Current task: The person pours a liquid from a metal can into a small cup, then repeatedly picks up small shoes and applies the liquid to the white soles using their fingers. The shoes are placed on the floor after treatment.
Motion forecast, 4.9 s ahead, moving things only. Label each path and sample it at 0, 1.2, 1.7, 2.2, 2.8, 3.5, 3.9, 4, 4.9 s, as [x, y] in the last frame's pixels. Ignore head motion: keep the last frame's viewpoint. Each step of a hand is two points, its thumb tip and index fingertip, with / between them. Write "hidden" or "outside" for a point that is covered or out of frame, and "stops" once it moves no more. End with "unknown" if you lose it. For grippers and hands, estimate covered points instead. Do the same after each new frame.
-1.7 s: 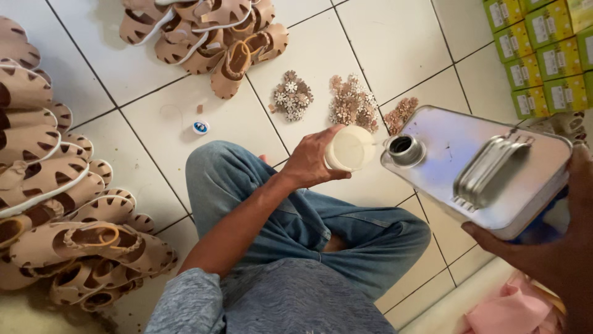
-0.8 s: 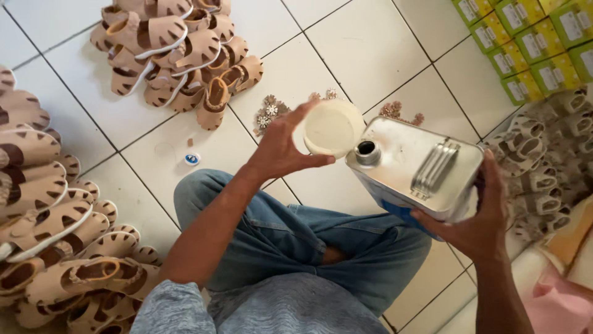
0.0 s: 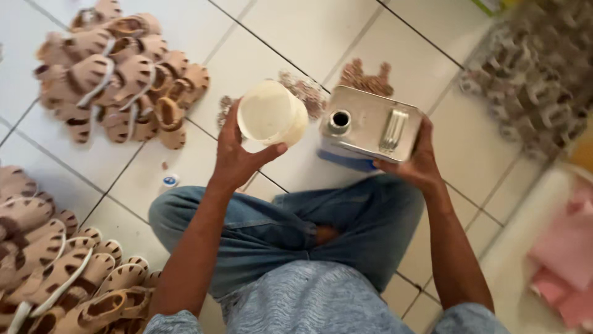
blue and white metal can: [371, 130] [370, 129] [370, 129] [370, 129] [370, 129] [370, 129] [370, 129] [370, 129] [436, 128]
small white plastic cup: [271, 115] [278, 155] [274, 153] stops
small blue and white can cap: [170, 180] [170, 180] [170, 180] [237, 160] [340, 129] [349, 129] [353, 129] [354, 128] hidden
left hand: [286, 148]/[254, 98] [286, 168]/[263, 131] [197, 154]/[187, 128] [139, 184]/[140, 176] [327, 161]/[321, 115] [333, 150]/[317, 116] [332, 149]/[315, 117] [330, 151]/[315, 117] [362, 303]/[407, 255]
right hand: [373, 163]/[412, 111] [409, 194]/[426, 161] [373, 139]/[381, 132] [314, 148]/[310, 133] [317, 161]/[322, 133] [333, 143]/[331, 124] [332, 147]/[327, 127] [332, 146]/[327, 127] [433, 158]/[462, 131]

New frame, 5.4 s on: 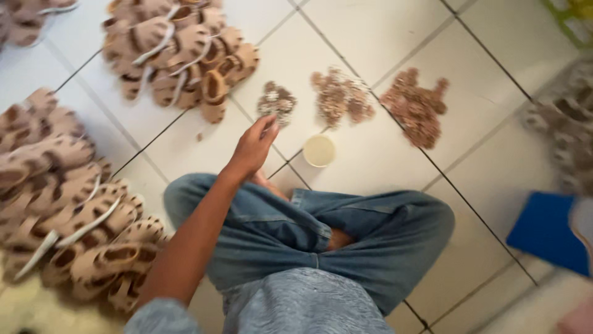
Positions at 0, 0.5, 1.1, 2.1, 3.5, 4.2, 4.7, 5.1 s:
blue and white metal can: [505, 183] [508, 218] stops
small white plastic cup: [319, 150] [319, 150] [302, 136] [302, 131] stops
small tan sandal with white sole: [141, 39] [141, 39] [141, 39] [139, 35] [257, 132] [273, 168] [281, 148] [271, 151]
left hand: [280, 126]/[278, 113] [280, 119]/[285, 119] [230, 101]/[216, 79] [140, 45]/[122, 28] [218, 115]/[252, 111] [231, 124]/[286, 143] [276, 178]/[265, 145] [256, 174]/[262, 151]

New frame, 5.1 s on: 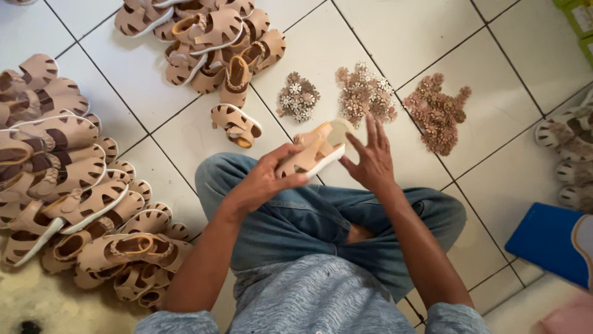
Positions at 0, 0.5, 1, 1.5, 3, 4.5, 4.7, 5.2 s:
small tan sandal with white sole: [311, 153] [303, 154] [326, 154] [350, 172] [352, 194] [313, 146] [301, 143] [301, 143]
left hand: [306, 179]/[308, 155] [296, 186]/[300, 157] [324, 187]/[330, 159] [343, 200]/[359, 164] [336, 223]/[353, 193] [298, 130]/[296, 118] [277, 125]/[284, 110] [272, 122]/[288, 106]
right hand: [338, 153]/[345, 128] [334, 155]/[340, 143] [355, 157]/[379, 128] [393, 198]/[383, 164] [399, 184]/[407, 142] [350, 163]/[354, 139] [330, 161]/[333, 136] [327, 161]/[340, 148]

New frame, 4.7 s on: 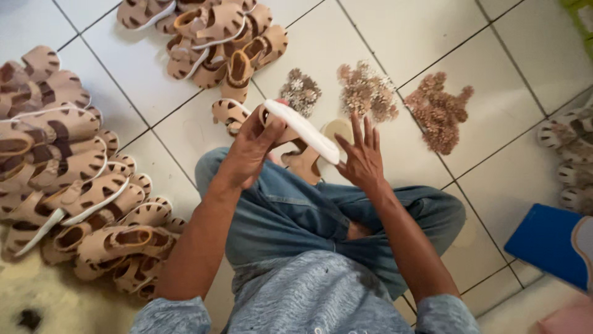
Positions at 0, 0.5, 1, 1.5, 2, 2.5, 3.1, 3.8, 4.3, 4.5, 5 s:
small tan sandal with white sole: [301, 139] [304, 139] [320, 152] [324, 159] [305, 155] [312, 149] [318, 153] [322, 158] [328, 159] [334, 165] [343, 174]
left hand: [278, 120]/[285, 106] [273, 117]/[289, 101] [299, 132]/[312, 117] [309, 140]/[318, 124] [286, 129]/[304, 120] [286, 118]/[304, 118] [300, 127]/[311, 125] [309, 135]/[315, 134] [302, 131]/[309, 130] [315, 174]/[306, 138] [337, 220]/[346, 199]
right hand: [331, 158]/[334, 133] [328, 158]/[341, 145] [352, 200]/[346, 192] [347, 199]/[344, 196] [362, 180]/[367, 166] [344, 157]/[343, 141] [356, 201]/[352, 189] [347, 193]/[344, 189] [342, 191]/[356, 175] [371, 169]/[385, 143] [378, 164]/[382, 135]

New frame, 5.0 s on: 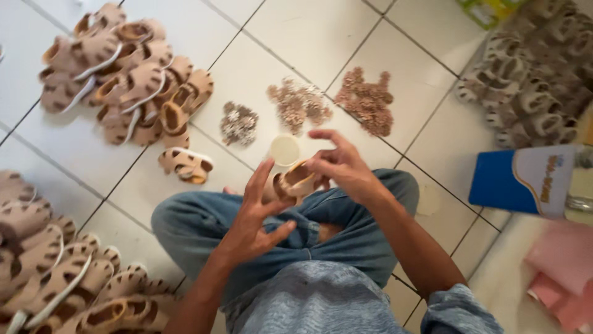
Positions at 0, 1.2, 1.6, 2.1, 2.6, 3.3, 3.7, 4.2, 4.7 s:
small tan sandal with white sole: [295, 182] [412, 98] [434, 74] stops
small tan sandal with white sole: [185, 165] [185, 165] [185, 165] [192, 159] [199, 162] [233, 140] [259, 150] [249, 163] [251, 162]
left hand: [293, 226]/[295, 203] [315, 157]/[315, 145] [189, 163]/[185, 150] [182, 174]/[187, 150] [193, 163]/[184, 142] [245, 157]/[211, 136] [265, 175]/[249, 146] [254, 177]/[240, 151] [255, 177]/[245, 150]
right hand: [310, 162]/[309, 136] [394, 105]/[442, 89] [431, 75]/[491, 61] [358, 114]/[381, 84] [267, 152]/[275, 116] [240, 139]/[235, 106] [267, 139]/[265, 124] [281, 167]/[286, 145] [295, 172]/[299, 159]

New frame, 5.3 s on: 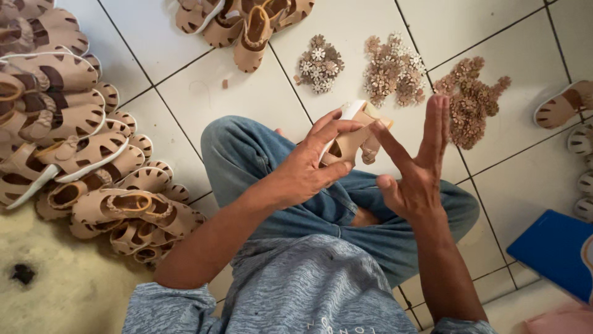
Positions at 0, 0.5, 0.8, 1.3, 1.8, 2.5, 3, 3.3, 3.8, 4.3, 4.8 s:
small tan sandal with white sole: [350, 137] [353, 137] [353, 139] [367, 140] [355, 166] [317, 102] [324, 89] [338, 86] [340, 91] [345, 96] [340, 99]
left hand: [349, 166]/[360, 127] [351, 169]/[363, 130] [349, 172]/[363, 134] [360, 153]/[356, 106] [341, 141]/[356, 138] [298, 95]/[302, 78] [303, 88]/[310, 73] [325, 84]/[321, 69] [331, 87]/[324, 71] [335, 93]/[326, 78] [332, 97]/[324, 82]
right hand: [377, 174]/[373, 125] [375, 184]/[372, 135] [390, 176]/[381, 129] [376, 153]/[430, 117] [395, 147]/[409, 102] [345, 138]/[360, 117] [350, 145]/[361, 136] [362, 154]/[365, 140] [371, 147]/[360, 120] [359, 140]/[356, 127] [360, 155]/[355, 135]

